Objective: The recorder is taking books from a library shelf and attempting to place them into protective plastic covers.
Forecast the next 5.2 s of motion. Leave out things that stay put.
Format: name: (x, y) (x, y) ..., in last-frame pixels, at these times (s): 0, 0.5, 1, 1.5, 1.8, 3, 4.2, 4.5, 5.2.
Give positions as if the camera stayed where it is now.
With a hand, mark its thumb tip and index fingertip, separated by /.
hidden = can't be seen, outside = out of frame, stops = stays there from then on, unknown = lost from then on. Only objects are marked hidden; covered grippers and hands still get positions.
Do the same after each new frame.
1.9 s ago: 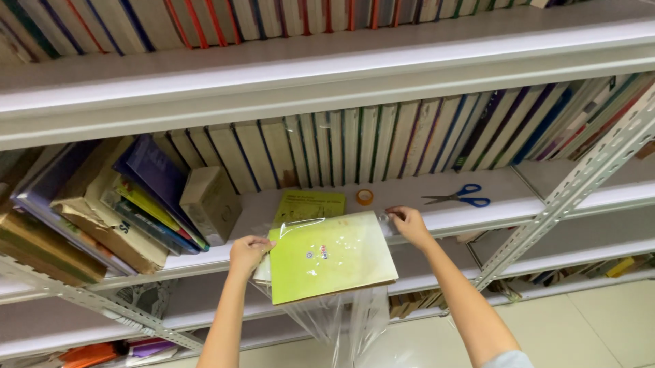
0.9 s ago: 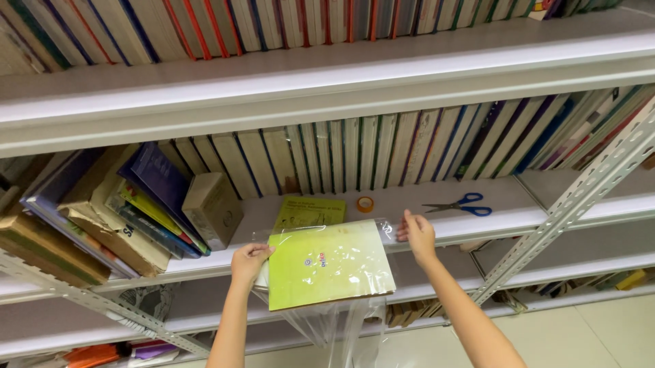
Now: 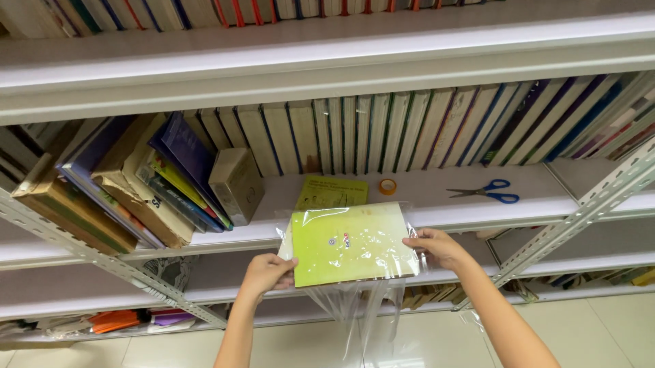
clear plastic cover sheet: (354, 296) (347, 293) (348, 292) (349, 294) (348, 298) (344, 296) (344, 299) (341, 298) (329, 289)
green book with small logo: (352, 243) (348, 231) (347, 232) (350, 233) (350, 235) (349, 238) (348, 226) (347, 224) (338, 211)
left hand: (294, 260)/(290, 269) (288, 254)/(284, 245) (288, 258)/(281, 261) (286, 263)/(282, 263) (284, 264)/(280, 263) (291, 268)/(292, 266) (270, 251)/(270, 252) (270, 248)/(269, 249) (277, 285)/(271, 277)
right hand: (406, 239)/(410, 241) (414, 237)/(414, 233) (411, 249)/(418, 254) (415, 261)/(413, 262) (419, 263)/(423, 268) (415, 276)/(414, 280) (413, 263)/(417, 267) (412, 257)/(417, 263) (402, 243)/(401, 245)

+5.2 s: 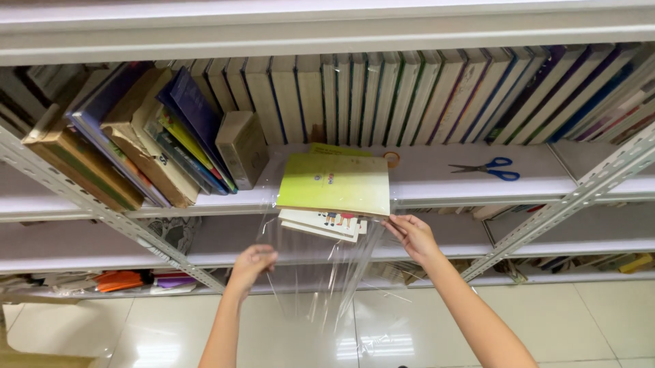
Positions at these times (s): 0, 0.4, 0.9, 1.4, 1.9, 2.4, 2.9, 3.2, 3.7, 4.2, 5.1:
clear plastic cover sheet: (322, 258) (317, 267) (303, 261) (313, 252) (340, 270) (328, 268) (309, 260) (302, 260) (302, 260) (302, 260) (312, 276)
green book with illustrated children: (322, 219) (322, 219) (322, 219) (322, 219) (322, 219) (322, 219) (289, 227) (286, 224) (277, 207) (191, 238) (25, 336)
left hand: (271, 254)/(266, 246) (248, 284)/(249, 284) (229, 278)/(231, 280) (227, 286)/(225, 278) (221, 295)/(223, 290) (275, 277)/(282, 263) (280, 220)/(280, 214) (283, 214)/(283, 214) (267, 199)/(264, 198) (182, 245)/(182, 243) (95, 295)/(76, 295)
right hand: (397, 218)/(395, 220) (411, 230)/(411, 230) (386, 225)/(396, 211) (412, 210)/(412, 210) (438, 209)/(440, 201) (375, 239)/(372, 232) (322, 227)/(319, 214) (320, 224)/(312, 208) (325, 210)/(316, 197) (331, 214)/(318, 199) (285, 245)/(269, 256)

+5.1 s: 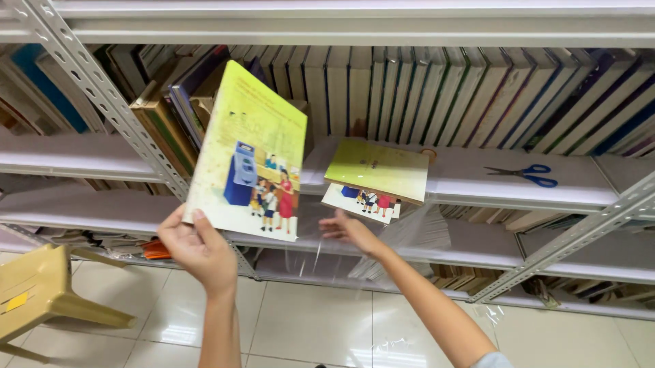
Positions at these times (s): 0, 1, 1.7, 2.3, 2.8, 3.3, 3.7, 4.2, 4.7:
clear plastic cover sheet: (358, 247) (358, 238) (343, 234) (354, 231) (362, 239) (368, 249) stops
green book with illustrated children: (251, 155) (373, 246) (339, 239) (328, 241) (336, 243) (338, 244) (426, 226) (525, 207) (526, 186)
left hand: (200, 214)/(187, 211) (300, 256)/(302, 255) (278, 249)/(287, 244) (272, 255)/(283, 246) (275, 260)/(287, 252) (276, 255)/(284, 245) (290, 229)/(283, 216) (392, 205)/(389, 191) (379, 208)/(374, 196)
right hand: (339, 213)/(321, 223) (397, 253)/(397, 241) (356, 249)/(358, 239) (344, 250)/(349, 241) (351, 254)/(373, 247) (351, 257)/(377, 241) (444, 248)/(460, 238) (546, 220)/(557, 215) (538, 196)/(561, 204)

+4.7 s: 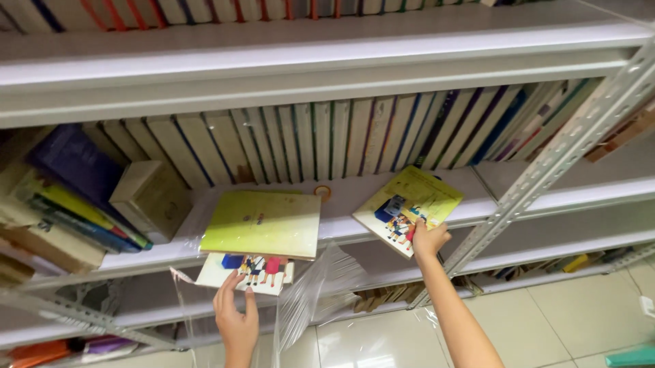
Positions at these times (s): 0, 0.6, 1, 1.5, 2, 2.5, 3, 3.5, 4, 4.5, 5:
clear plastic cover sheet: (281, 307) (281, 307) (281, 307) (281, 307) (281, 307) (284, 314) (305, 316) (310, 315) (321, 319) (321, 325) (339, 313)
left hand: (249, 289)/(241, 277) (218, 297)/(214, 284) (223, 285)/(225, 271) (241, 259)/(247, 241) (235, 254)/(242, 238) (233, 259)/(239, 244) (234, 260)/(237, 243) (235, 290)/(234, 269) outside/(254, 359) outside outside/(370, 366)
right hand: (420, 219)/(440, 222) (265, 283)/(265, 275) (256, 277)/(258, 261) (273, 284)/(273, 268) (355, 276)/(362, 262) (337, 276)/(341, 272) (380, 308)/(381, 302) (438, 314)/(434, 311) (470, 319)/(475, 323) (480, 331)/(484, 332) (508, 293)/(504, 290)

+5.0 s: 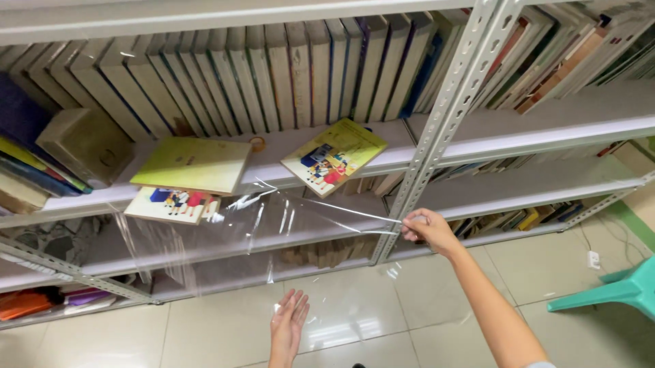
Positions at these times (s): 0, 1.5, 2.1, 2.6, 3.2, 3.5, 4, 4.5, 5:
clear plastic cover sheet: (271, 250) (292, 264) (294, 269) (288, 266) (309, 271) (311, 260) (311, 266) (326, 271) (329, 273)
left hand: (290, 302)/(294, 291) (377, 312)/(379, 310) (386, 288)/(385, 294) (395, 303)/(392, 307) (363, 339)/(360, 349) (354, 335)/(356, 339) (297, 306)/(307, 303) (287, 310)/(295, 308) (285, 315)/(292, 313)
right hand: (407, 221)/(407, 219) (420, 211)/(412, 213) (438, 289)/(432, 307) (420, 296)/(403, 289) (513, 331)/(515, 322) (529, 335)/(529, 326) (549, 330)/(550, 323) (547, 323)/(536, 321) (555, 316)/(542, 314)

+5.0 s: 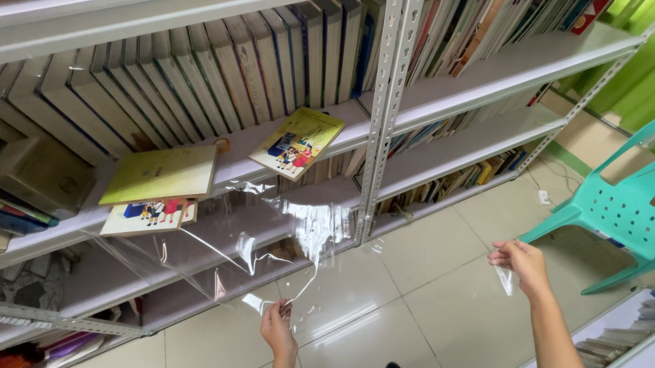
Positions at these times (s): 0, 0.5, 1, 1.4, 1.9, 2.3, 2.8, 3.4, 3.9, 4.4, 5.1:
clear plastic cover sheet: (307, 250) (309, 253) (298, 247) (288, 242) (315, 235) (342, 224) (342, 221) (333, 213) (331, 225) (316, 221) (235, 257)
green book with illustrated children: (297, 143) (297, 143) (297, 143) (297, 143) (297, 143) (299, 139) (306, 146) (286, 199) (283, 243) (286, 254) (277, 246)
left hand: (275, 304)/(281, 301) (275, 303)/(281, 302) (275, 302)/(282, 302) (254, 291)/(259, 309) (296, 191)/(302, 194) (295, 161)/(299, 162) (301, 167)/(294, 165) (287, 235)/(279, 226) (231, 239)/(244, 231) (248, 215)/(260, 221) (224, 233)/(239, 228)
right hand: (506, 244)/(496, 245) (523, 238)/(511, 236) (471, 171)/(460, 161) (466, 170)/(458, 163) (529, 179)/(516, 176) (518, 181)/(504, 179) (501, 175)/(488, 173) (478, 148)/(473, 148) (492, 155)/(491, 156) (463, 143)/(453, 142) (235, 277)/(229, 255)

